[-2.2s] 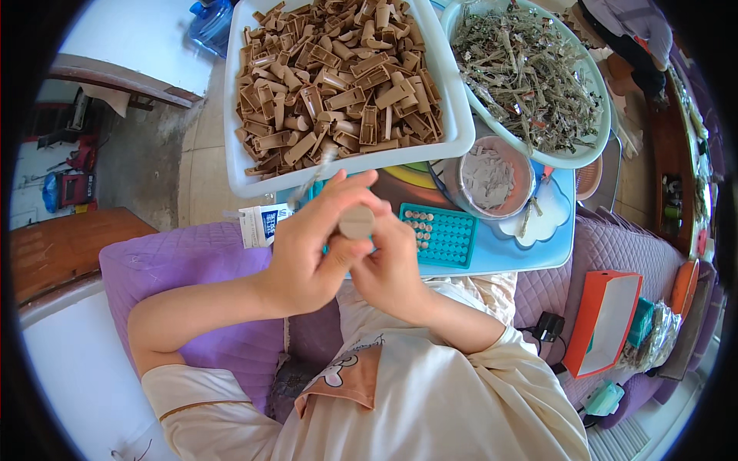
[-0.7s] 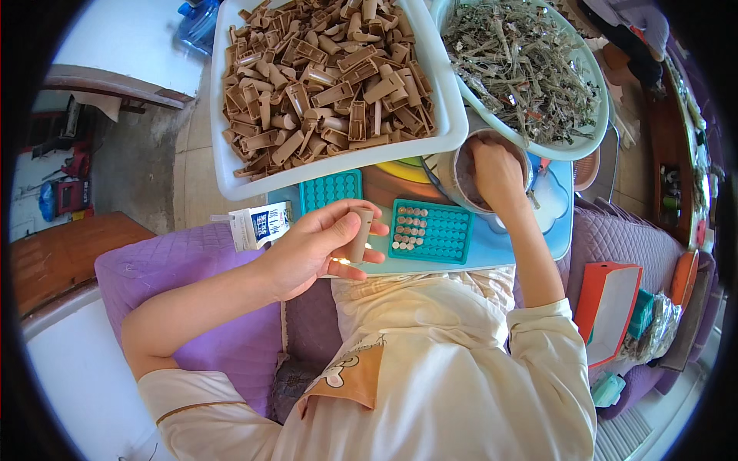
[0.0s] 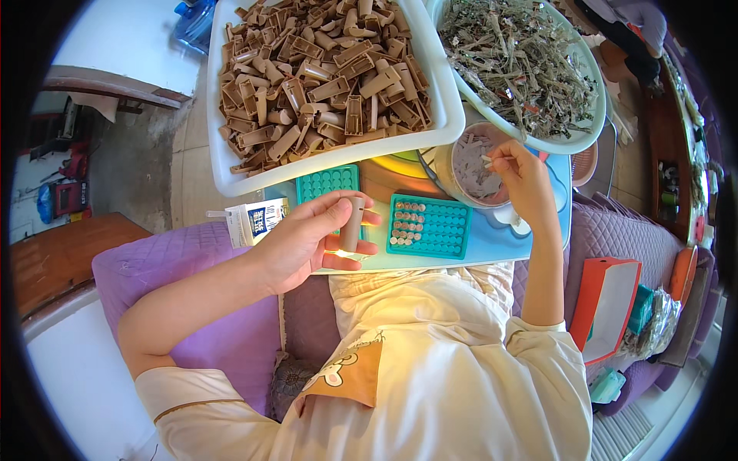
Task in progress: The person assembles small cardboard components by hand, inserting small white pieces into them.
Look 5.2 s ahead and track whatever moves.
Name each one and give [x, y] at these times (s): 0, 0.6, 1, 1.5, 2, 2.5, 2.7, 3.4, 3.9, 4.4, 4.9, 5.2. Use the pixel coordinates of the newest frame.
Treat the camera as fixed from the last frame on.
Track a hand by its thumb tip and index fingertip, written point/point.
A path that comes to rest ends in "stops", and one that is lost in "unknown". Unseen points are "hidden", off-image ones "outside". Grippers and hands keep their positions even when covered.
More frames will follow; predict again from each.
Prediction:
brown cylindrical casing with light string: [352, 225] [353, 229] [358, 248] [358, 244] [356, 242] [353, 234] [348, 233] [347, 226] [346, 233] [359, 256] [386, 281] [351, 318]
small white tab: [489, 164] [395, 208] [368, 230] [366, 227] [365, 225] [364, 210] [359, 209] [356, 206] [354, 212] [378, 242] [390, 268] [344, 305]
left hand: [346, 196]/[368, 204] [343, 203]/[370, 216] [348, 221]/[378, 229] [351, 220]/[373, 228] [348, 214]/[373, 223] [337, 200]/[375, 207] [333, 202]/[369, 208] [333, 200]/[362, 207] [337, 207]/[364, 217] [362, 264]/[357, 233] [382, 346]/[372, 236] [392, 340]/[399, 285]
right hand: [498, 160]/[495, 158] [410, 207]/[411, 181] [380, 228]/[377, 213] [375, 227]/[376, 217] [376, 222]/[376, 212] [375, 208]/[375, 199] [370, 209]/[369, 205] [364, 207]/[368, 204] [363, 215]/[365, 210] [406, 216]/[378, 230] [399, 300]/[355, 270] [344, 346]/[326, 317]

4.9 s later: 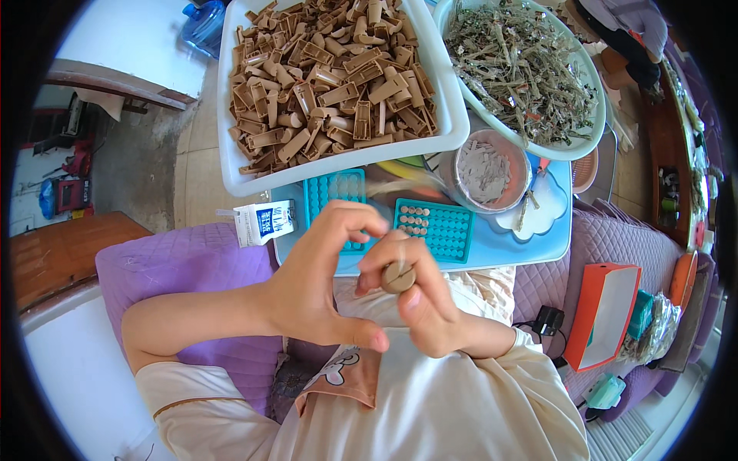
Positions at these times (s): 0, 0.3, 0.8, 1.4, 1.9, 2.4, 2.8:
brown cylindrical casing with light string: [398, 277] [362, 313] [575, 198] hidden hidden hidden hidden
small white tab: [401, 264] [355, 301] hidden hidden hidden hidden hidden
brown half-shell with battery compartment: hidden hidden hidden hidden [376, 101] [352, 190] [372, 235]
left hand: [391, 342]/[384, 234] [402, 335]/[410, 281] [386, 309]/[390, 249] [325, 281]/[336, 264] [367, 268]/[376, 228] [353, 198]/[363, 185] [380, 249]/[380, 240]
right hand: [410, 294]/[367, 266] [355, 340]/[336, 313] [601, 210]/[579, 184] [547, 108]/[553, 89] [394, 108]/[395, 92] [362, 209]/[366, 216] [547, 33]/[552, 22]

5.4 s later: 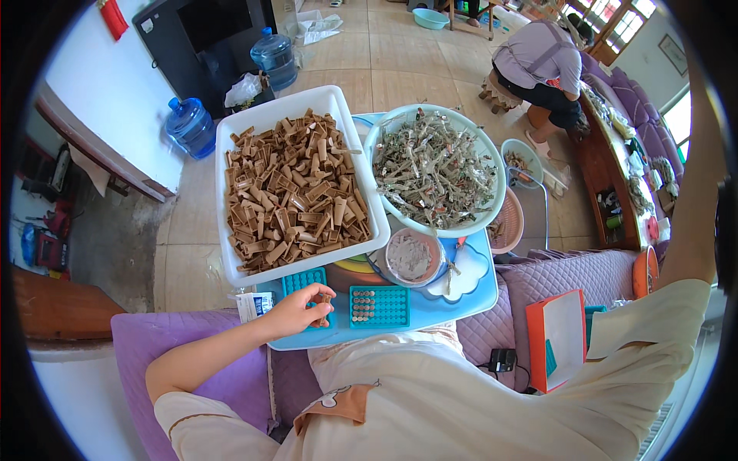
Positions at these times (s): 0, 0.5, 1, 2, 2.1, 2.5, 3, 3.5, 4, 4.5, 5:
brown half-shell with battery compartment: [322, 300] [329, 311] [326, 309] [328, 312] [327, 312] [325, 315] [327, 317] [325, 312] [361, 298] [402, 280] [393, 318]
bundled wire light string with metal contacts: hidden hidden hidden [461, 105] [486, 95] [442, 117] [401, 140] [372, 158] [433, 194] [429, 308] [413, 301]
left hand: [329, 307]/[334, 300] [335, 320]/[340, 311] [332, 322]/[338, 310] [333, 323]/[338, 311] [333, 324]/[337, 312] [333, 321]/[340, 314] [335, 324]/[343, 317] [334, 317]/[340, 312] [341, 295]/[351, 290] [405, 283]/[412, 277] [408, 311]/[407, 303]

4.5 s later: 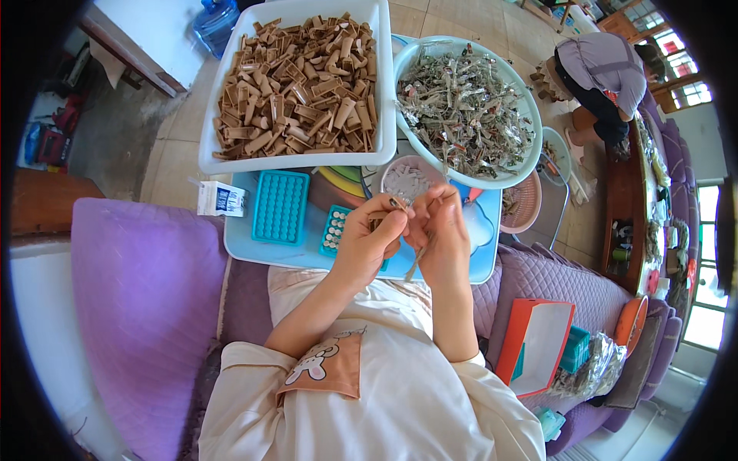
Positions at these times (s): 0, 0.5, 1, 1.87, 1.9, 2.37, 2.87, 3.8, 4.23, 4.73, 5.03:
brown half-shell with battery compartment: [394, 206] [369, 254] [370, 239] [350, 253] [350, 254] [345, 253] [341, 257] [336, 262] [345, 276] [325, 276] [321, 274]
bundled wire light string with metal contacts: [417, 254] [399, 239] [385, 249] [353, 257] [353, 257] [350, 257] [345, 260] [337, 263] [347, 280] [330, 279] [323, 277]
left hand: [396, 210]/[408, 208] [391, 251]/[392, 240] [366, 253]/[376, 220] [351, 267]/[357, 230] [349, 267]/[357, 231] [340, 257]/[354, 238] [336, 259]/[345, 240] [335, 261]/[340, 245] [350, 283]/[349, 266] [321, 271]/[327, 257] [315, 269]/[322, 250]
right hand: [454, 202]/[429, 195] [397, 247]/[395, 232] [389, 255]/[397, 246] [361, 275]/[358, 259] [360, 275]/[357, 259] [359, 271]/[361, 257] [364, 269]/[364, 256] [352, 272]/[349, 246] [348, 283]/[353, 264] [354, 277]/[358, 259] [369, 264]/[371, 253]

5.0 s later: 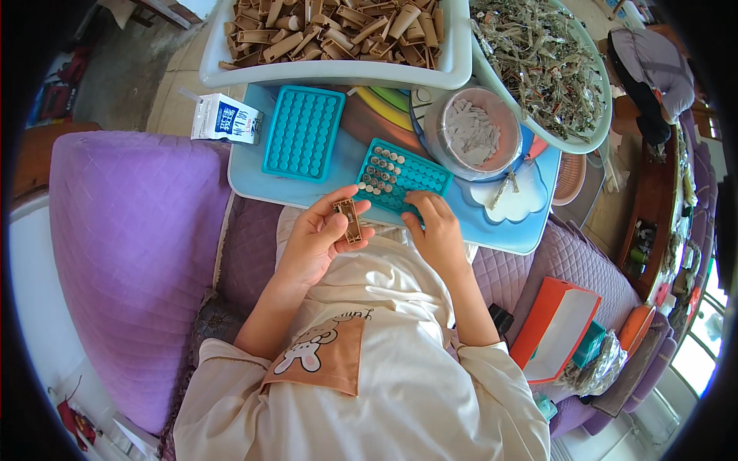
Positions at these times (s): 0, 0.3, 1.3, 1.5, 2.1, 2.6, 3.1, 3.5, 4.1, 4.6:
brown half-shell with battery compartment: [348, 220] [359, 228] [366, 235] [367, 234] [378, 235] [396, 234] [375, 229] [378, 227] [400, 229] [390, 231]
bundled wire light string with metal contacts: [351, 225] [360, 231] [367, 236] [368, 235] hidden hidden hidden hidden hidden hidden
silver button battery: [392, 180] [392, 180] [392, 180] [398, 183] [384, 230] [400, 233] hidden hidden hidden hidden
silver button battery: [397, 171] [397, 171] [397, 171] [397, 171] [397, 171] [397, 171] [401, 173] [423, 189] [407, 233] hidden
left hand: [343, 214]/[352, 189] [357, 225]/[363, 197] [368, 228]/[378, 216] [368, 228]/[379, 215] [379, 232]/[385, 213] [396, 241]/[403, 218] [376, 224]/[387, 213] [380, 221]/[389, 207] [401, 239]/[406, 216] [392, 241]/[404, 227]
right hand: [407, 213]/[412, 199] [400, 196]/[419, 192] [398, 204]/[412, 195] [401, 184]/[418, 178] [393, 228]/[398, 218] [404, 238]/[410, 234] [408, 175]/[425, 163] [425, 194]/[431, 184] [409, 233]/[419, 231] [401, 235]/[399, 191]

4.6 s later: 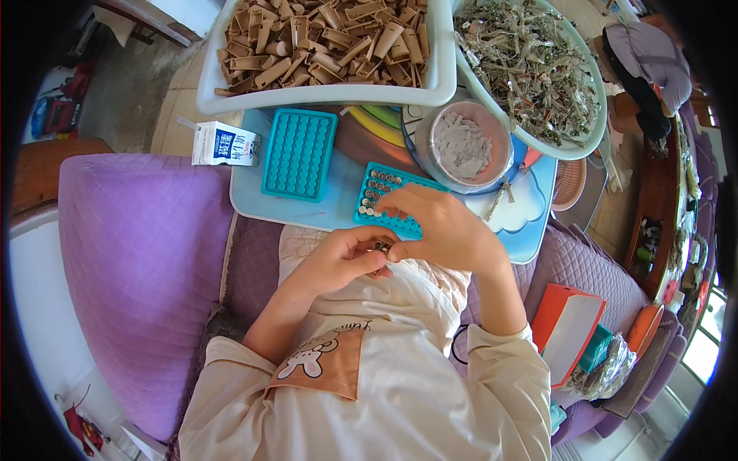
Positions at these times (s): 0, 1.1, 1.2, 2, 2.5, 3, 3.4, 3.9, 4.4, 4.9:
brown half-shell with battery compartment: [383, 248] [373, 216] [375, 213] [380, 220] [380, 223] [391, 248] [386, 257] [401, 239] [379, 203] [384, 207]
bundled wire light string with metal contacts: hidden [374, 219] [377, 217] hidden hidden hidden hidden hidden [389, 243] [387, 259]
brown half-shell cover: hidden [454, 94] [462, 135] [436, 206] [396, 223] [394, 239] [393, 252] [406, 237] [385, 201] [390, 207]
left hand: [385, 257]/[397, 243] [359, 211]/[376, 189] [362, 209]/[376, 186] [380, 234]/[380, 193] [386, 240]/[383, 199] [402, 267]/[401, 216] [400, 277]/[405, 239] [402, 263]/[421, 227] [357, 187]/[386, 181] [367, 190]/[398, 189]
right hand: [392, 252]/[389, 209] [461, 108]/[465, 102] [472, 140]/[471, 135] [422, 223]/[428, 197] [387, 242]/[400, 220] [380, 248]/[385, 227] [372, 256]/[375, 235] [396, 264]/[389, 249] [454, 142]/[452, 131] [469, 140]/[467, 131]

